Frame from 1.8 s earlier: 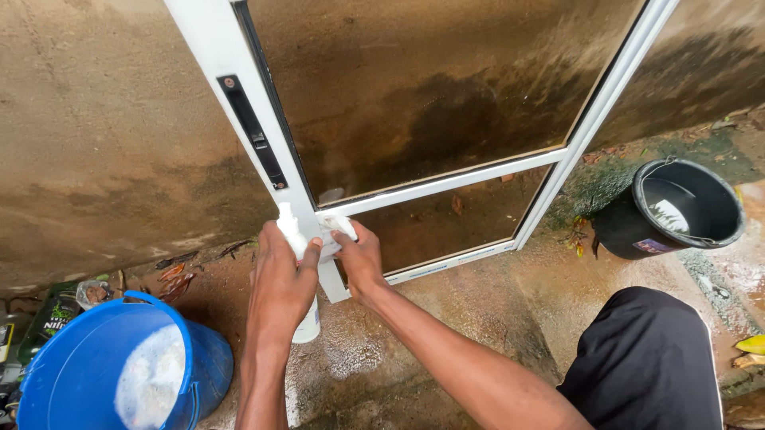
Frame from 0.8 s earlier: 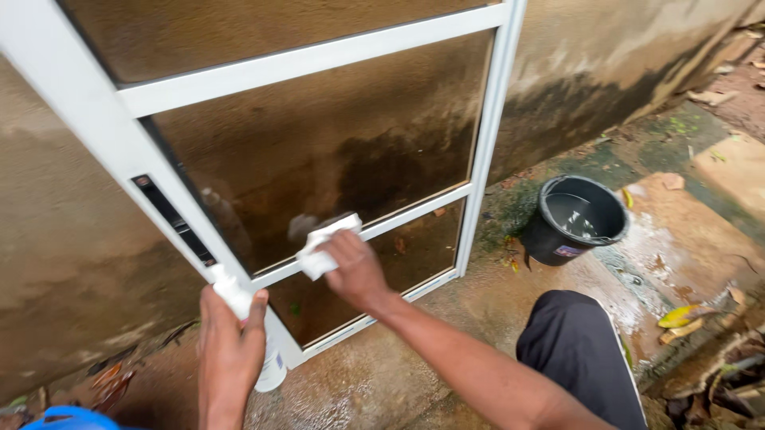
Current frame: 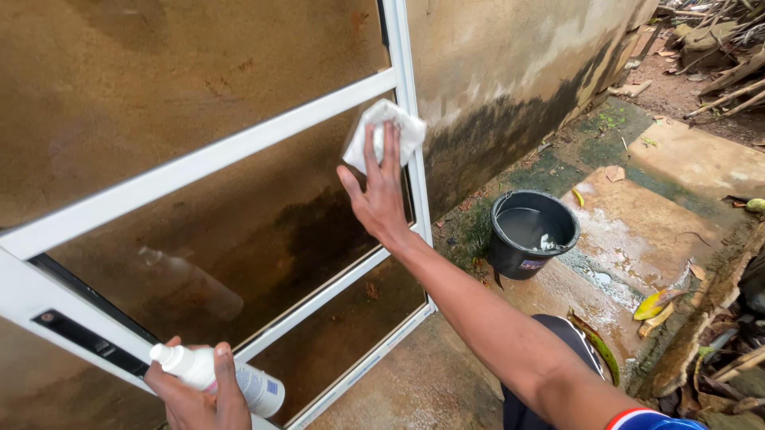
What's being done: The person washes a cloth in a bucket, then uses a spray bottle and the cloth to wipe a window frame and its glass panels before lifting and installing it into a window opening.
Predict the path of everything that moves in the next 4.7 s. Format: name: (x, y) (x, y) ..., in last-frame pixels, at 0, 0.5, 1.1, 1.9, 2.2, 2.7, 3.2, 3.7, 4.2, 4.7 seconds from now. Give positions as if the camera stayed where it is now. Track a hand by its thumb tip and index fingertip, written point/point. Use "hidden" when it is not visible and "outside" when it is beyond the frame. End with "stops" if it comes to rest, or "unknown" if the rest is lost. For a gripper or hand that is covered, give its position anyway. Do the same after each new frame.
white cloth: (384, 135) (355, 126) (183, 226) (195, 314) (379, 194) (246, 320) (360, 253) (485, 206) (507, 227) (502, 242)
white spray bottle: (222, 379) (197, 405) outside outside outside (202, 401) (227, 386) (379, 326) (459, 285) (458, 271)
left hand: (222, 350)/(172, 346) (194, 373)/(139, 374) (152, 399)/(55, 398) (178, 384)/(94, 380) (178, 388)/(94, 381) (208, 366)/(139, 357) (230, 349)/(169, 335) (387, 313)/(375, 307) (465, 281)/(460, 272) (463, 274)/(452, 257)
right hand: (343, 168)/(369, 124) (329, 155)/(336, 131) (194, 276)/(162, 243) (236, 335)/(188, 328) (360, 220)/(372, 188) (252, 342)/(229, 326) (363, 266)/(352, 261) (499, 206)/(491, 199) (502, 244)/(503, 225) (504, 251)/(502, 250)

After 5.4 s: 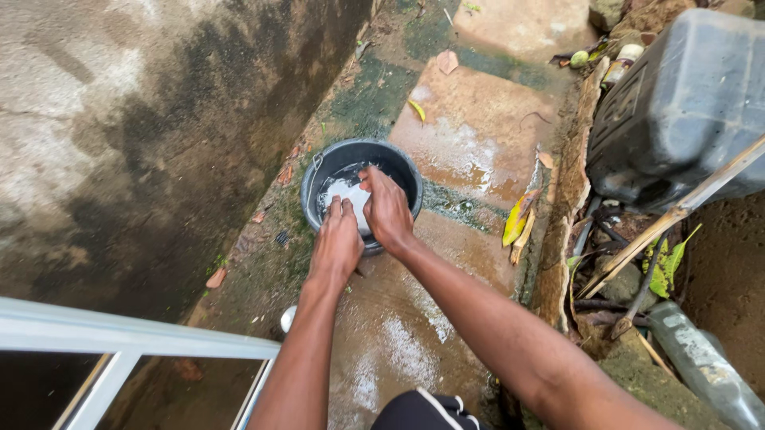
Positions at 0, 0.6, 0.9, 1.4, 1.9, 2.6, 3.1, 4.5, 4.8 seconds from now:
white cloth: (350, 203) (350, 185) (350, 177) (356, 200) (371, 173) (369, 183) outside outside outside
left hand: (348, 233)/(344, 200) (368, 224)/(367, 221) (344, 169)/(349, 168) (330, 178)/(353, 190) (318, 183)/(338, 188) (327, 235)/(329, 228) outside outside outside
right hand: (376, 195)/(364, 174) (387, 191)/(373, 169) (365, 171)/(370, 161) (356, 172)/(360, 198) (364, 163)/(356, 153) (376, 156)/(367, 162) outside outside outside

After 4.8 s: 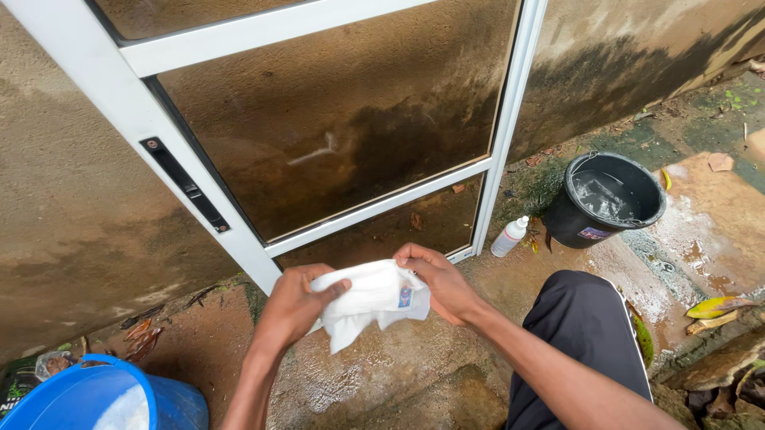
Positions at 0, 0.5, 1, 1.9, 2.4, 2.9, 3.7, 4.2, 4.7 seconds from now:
white cloth: (368, 299) (384, 285) (389, 262) (432, 167) (467, 25) (201, 90) (470, 27) (499, 90) (495, 144)
left hand: (345, 288)/(345, 290) (346, 284)/(340, 289) (388, 267)/(394, 272) (327, 206)/(324, 181) (291, 185)/(269, 154) (205, 176)/(190, 136) (479, 106)/(455, 67) (501, 155)/(476, 120) (508, 195)/(484, 153)
right hand: (398, 260)/(392, 267) (421, 256)/(414, 260) (389, 315)/(386, 272) (457, 164)/(450, 151) (393, 57)/(456, 19) (198, 175)/(164, 105) (441, 106)/(451, 40) (450, 138)/(501, 91) (448, 187)/(479, 149)

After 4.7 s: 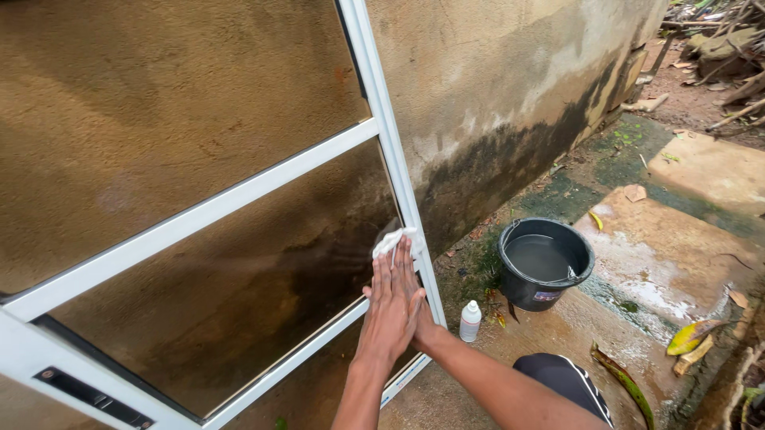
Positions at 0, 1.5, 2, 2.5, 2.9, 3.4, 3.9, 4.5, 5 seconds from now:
white cloth: (396, 245) (336, 227) (298, 224) (315, 318) (370, 265) (202, 380) (114, 334) (74, 313) (343, 164)
left hand: (420, 288)/(390, 255) (371, 279)/(329, 254) (331, 283)/(292, 254) (291, 380)/(280, 358) (208, 405)/(221, 398) (136, 415)/(166, 412) outside/(103, 420) outside/(114, 421) (139, 424)/(154, 404)
right hand: (370, 294)/(385, 252) (315, 280)/(328, 236) (306, 275)/(287, 236) (311, 365)/(300, 322) (334, 293)/(366, 260) outside/(183, 407) (119, 412)/(91, 361) (73, 397)/(41, 337) (319, 197)/(337, 157)

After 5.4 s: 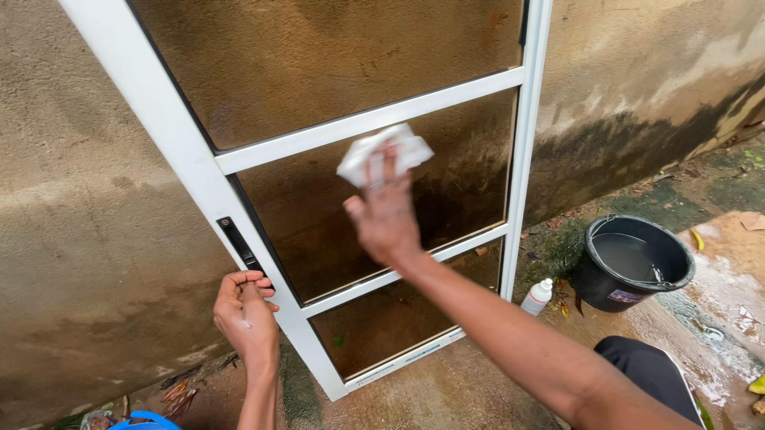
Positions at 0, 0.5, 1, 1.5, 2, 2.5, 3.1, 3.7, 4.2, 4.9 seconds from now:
white cloth: (384, 155) (377, 209) (396, 250) (369, 286) (456, 263) (340, 311) (415, 291) (414, 309) (484, 290) (356, 362)
left hand: (250, 287)/(263, 278) (256, 295)/(274, 288) (313, 360)/(319, 361) (313, 368)/(323, 360) (310, 369)/(318, 368) (295, 371)/(301, 371) (313, 362)/(305, 365) (327, 361)/(313, 361) (332, 366)/(317, 374) (325, 362)/(313, 369)
right hand: (352, 198)/(375, 152) (367, 247)/(363, 213) (369, 280)/(394, 251) (373, 299)/(367, 296) (417, 284)/(449, 260) (347, 336)/(332, 316) (413, 299)/(421, 289) (416, 310)/(421, 306) (482, 294)/(493, 287) (355, 358)/(351, 359)

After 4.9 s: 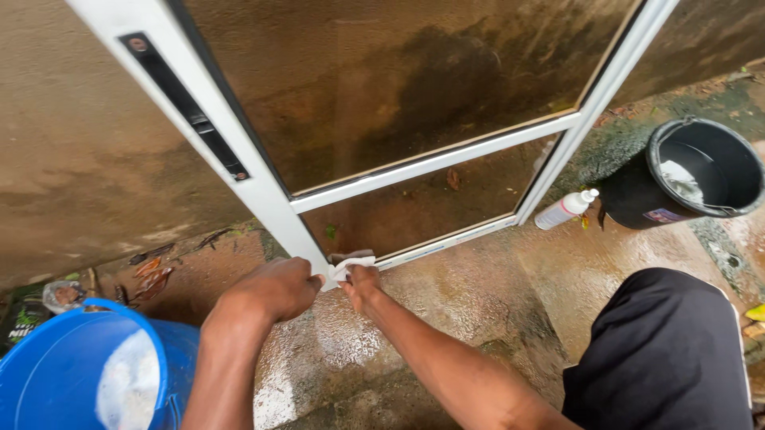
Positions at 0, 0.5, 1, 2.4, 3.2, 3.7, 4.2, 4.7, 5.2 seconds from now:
white cloth: (351, 266) (324, 227) (520, 146) (655, 177) (753, 143) (753, 126) (747, 129) (726, 145) (757, 135)
left hand: (318, 280)/(303, 285) (302, 273)/(293, 278) (494, 191)/(492, 168) (655, 210)/(649, 196) (756, 119)/(747, 130) outside/(743, 131) (760, 109)/(737, 133) (728, 125)/(704, 145) (755, 112)/(747, 125)
right hand: (351, 262)/(346, 262) (322, 224)/(327, 225) (559, 150)/(544, 133) (673, 171)/(666, 164) outside (741, 123)/(719, 129) (744, 120)/(729, 127) (729, 135)/(706, 149) outside

